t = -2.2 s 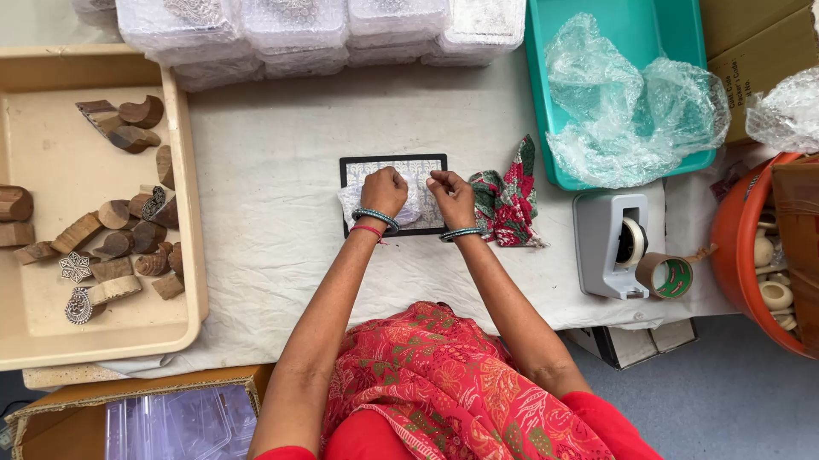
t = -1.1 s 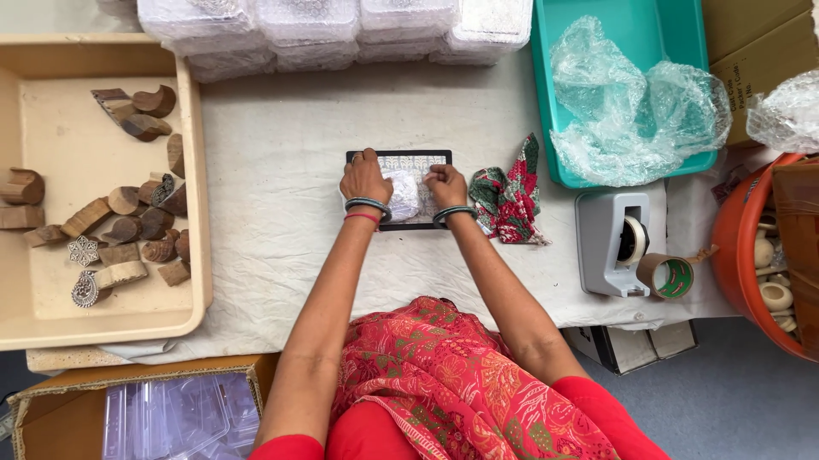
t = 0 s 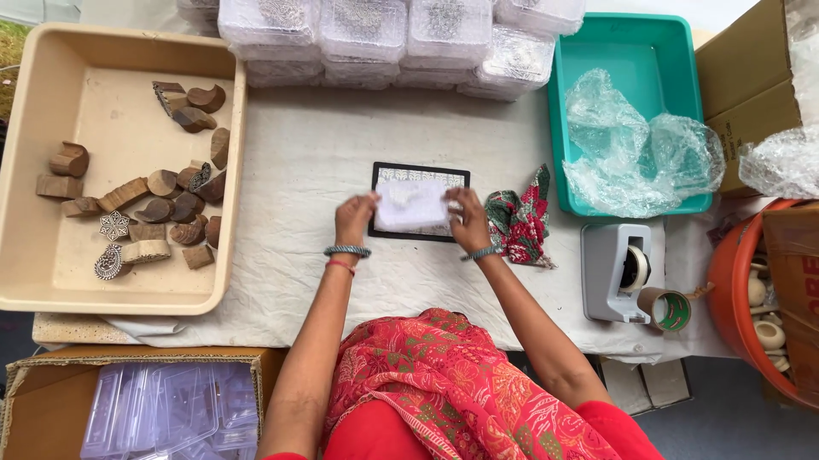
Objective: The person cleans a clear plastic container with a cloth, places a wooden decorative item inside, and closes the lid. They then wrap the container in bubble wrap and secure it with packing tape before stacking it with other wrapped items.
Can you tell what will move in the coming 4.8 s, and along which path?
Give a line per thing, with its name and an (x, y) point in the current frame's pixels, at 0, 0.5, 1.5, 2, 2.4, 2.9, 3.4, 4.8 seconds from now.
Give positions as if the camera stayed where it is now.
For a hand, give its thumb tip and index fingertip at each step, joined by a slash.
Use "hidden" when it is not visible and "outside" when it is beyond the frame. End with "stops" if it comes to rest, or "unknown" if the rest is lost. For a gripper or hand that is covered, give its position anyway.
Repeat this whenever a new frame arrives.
bubble-wrapped plastic container: (411, 204) (412, 211) (462, 142) outside outside outside outside hidden
left hand: (367, 193)/(372, 196) (387, 219)/(376, 210) (343, 240)/(347, 238) (340, 256)/(350, 261) (343, 262)/(352, 267) (342, 257)/(353, 263) (347, 234)/(355, 235) outside
right hand: (451, 217)/(443, 194) (436, 218)/(450, 205) (496, 161)/(500, 153) outside outside outside (483, 172)/(501, 147) unknown

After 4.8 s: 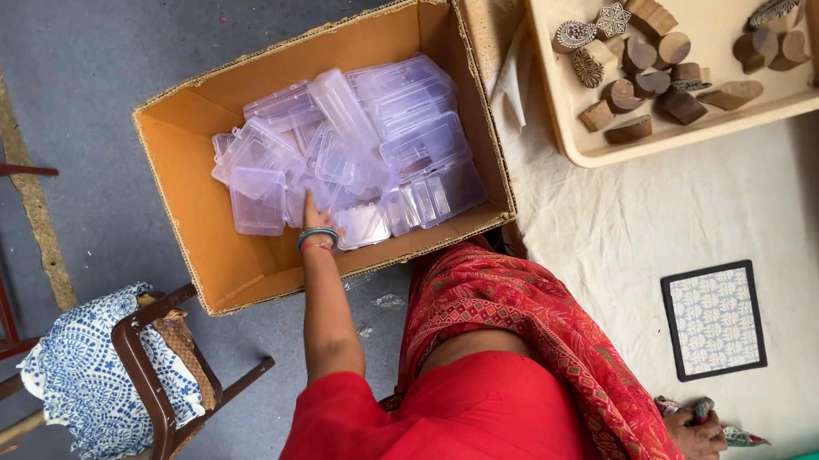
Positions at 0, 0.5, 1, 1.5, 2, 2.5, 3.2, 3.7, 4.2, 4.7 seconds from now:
red and green patterned cloth: (704, 419) (704, 419) (704, 419) (704, 419) (704, 419) (704, 419) outside (741, 430) outside outside
clear hinged plastic container: (262, 202) (262, 202) (273, 202) (290, 185) hidden hidden outside (774, 399) outside outside
left hand: (304, 189)/(327, 208) (297, 209)/(308, 226) (300, 198)/(314, 205) (272, 141)/(288, 151) unknown

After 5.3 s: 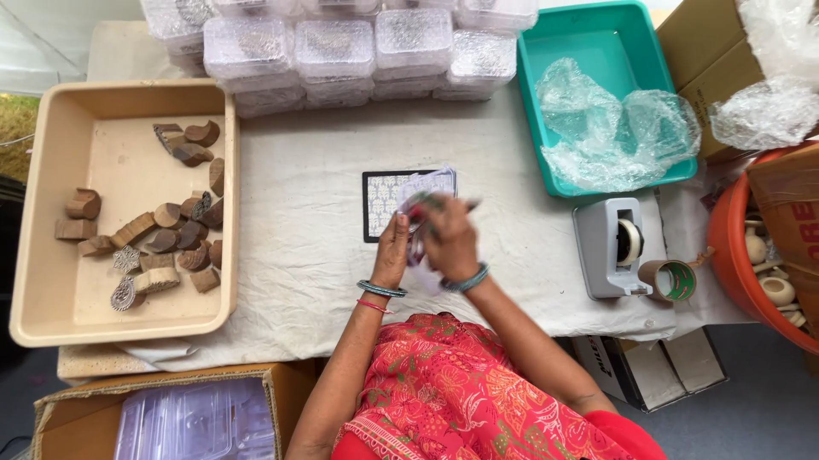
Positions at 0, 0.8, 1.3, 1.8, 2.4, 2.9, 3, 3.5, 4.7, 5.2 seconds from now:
red and green patterned cloth: (426, 215) (415, 238) (444, 233) (425, 223) (416, 289) (470, 228) (427, 234) (430, 245) (438, 231) (479, 230)
clear hinged plastic container: (429, 224) (420, 225) (422, 213) (402, 210) (405, 211) (383, 207) (398, 208) (405, 206) (391, 181) (418, 192)
left hand: (400, 218)/(416, 206) (395, 222)/(403, 201) (393, 215)/(401, 186) (372, 203)/(383, 180) (376, 210)/(390, 191) (338, 207)/(357, 195) (363, 209)/(376, 199) (373, 212)/(385, 213) (341, 194)/(365, 193) (391, 178)/(393, 168)
right hand: (427, 222)/(424, 203) (425, 243)/(412, 234) (441, 235)/(436, 224) (420, 248)/(402, 231) (410, 274)/(404, 264) (476, 233)/(466, 212) (439, 240)/(429, 219) (427, 222)/(436, 219) (449, 236)/(446, 219) (502, 196)/(478, 184)

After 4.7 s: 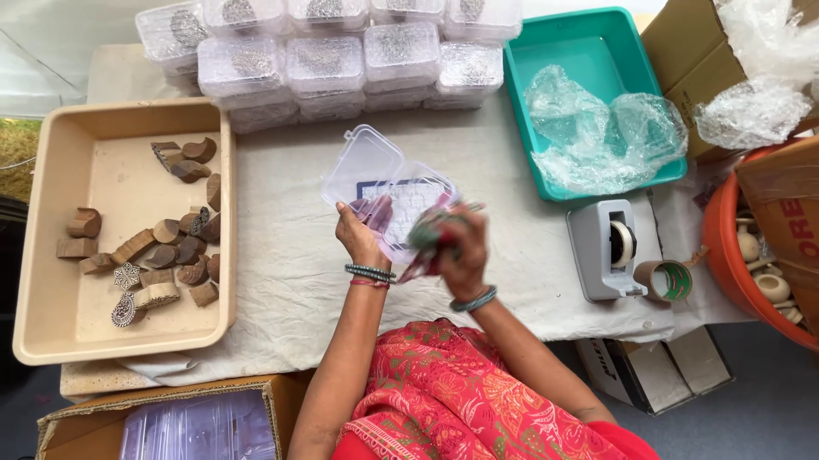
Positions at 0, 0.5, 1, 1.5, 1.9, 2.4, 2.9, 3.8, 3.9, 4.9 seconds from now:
red and green patterned cloth: (435, 239) (475, 236) (471, 252) (458, 276) (500, 207) (449, 220) (511, 283) (507, 233) (525, 235) (459, 209)
clear hinged plastic container: (388, 192) (413, 200) (451, 233) (399, 189) (437, 229) (447, 267) (446, 278) (416, 236) (402, 214) (419, 204)
left hand: (339, 206)/(363, 204) (386, 188)/(388, 178) (433, 209)/(430, 184) (368, 190)/(376, 189) (410, 208)/(417, 210) (436, 232)/(389, 192) (437, 247)/(425, 221) (379, 206)/(391, 190) (355, 201)/(359, 179) (403, 222)/(401, 202)
right hand: (446, 243)/(442, 226) (496, 202)/(472, 191) (490, 223)/(463, 215) (474, 258)/(470, 248) (514, 188)/(516, 174) (460, 216)/(441, 212) (478, 260)/(470, 245) (519, 210)/(525, 209) (528, 212)/(532, 206) (456, 201)/(470, 177)

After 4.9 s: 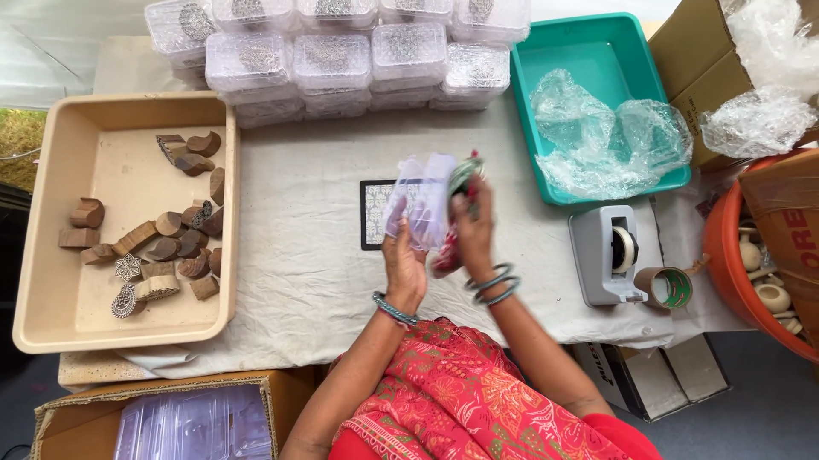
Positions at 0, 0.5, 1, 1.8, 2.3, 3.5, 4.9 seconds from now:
red and green patterned cloth: (461, 208) (465, 217) (477, 238) (409, 245) (415, 237) (448, 206) (422, 235)
clear hinged plastic container: (421, 202) (424, 214) (431, 231) (445, 257) (412, 269) (414, 239) (402, 220)
left hand: (404, 219)/(403, 200) (405, 230)/(412, 211) (401, 211)/(389, 194) (409, 236)/(395, 208) (407, 236)/(369, 199) (417, 252)/(413, 235) (383, 225)/(395, 221)
right hand: (458, 199)/(472, 176) (476, 192)/(473, 174) (460, 236)/(459, 217) (405, 278)/(396, 250) (420, 248)/(411, 232) (432, 217)/(434, 199) (411, 247)/(401, 233)

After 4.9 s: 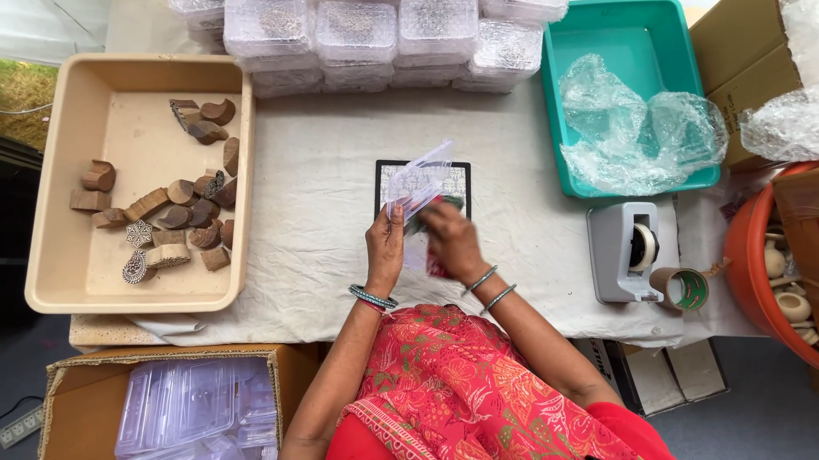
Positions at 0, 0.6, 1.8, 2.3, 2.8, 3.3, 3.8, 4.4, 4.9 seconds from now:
red and green patterned cloth: (435, 220) (420, 263) (530, 241) (530, 241) (530, 241) (530, 241) (530, 241) (526, 237) (404, 219)
clear hinged plastic container: (417, 204) (407, 188) (423, 188) (416, 180) stops
pale carved wooden block: (168, 256) (168, 256) (168, 256) (168, 256) (168, 256) (168, 256) (156, 257) (268, 227) (396, 238)
left hand: (398, 208)/(409, 204) (374, 201)/(390, 190) (416, 246)/(399, 217) (419, 262)/(399, 234) (396, 297)/(390, 280) (276, 274)/(276, 265) (163, 269)/(146, 244) (225, 220)/(242, 188) (373, 202)/(407, 195)
right hand: (425, 232)/(416, 218) (419, 255)/(412, 247) (449, 202)/(455, 203) (452, 211)/(459, 209) (499, 246)/(506, 228) (508, 248)/(520, 229) (505, 249)/(518, 234) (528, 235)/(535, 224) (412, 239)/(413, 225)

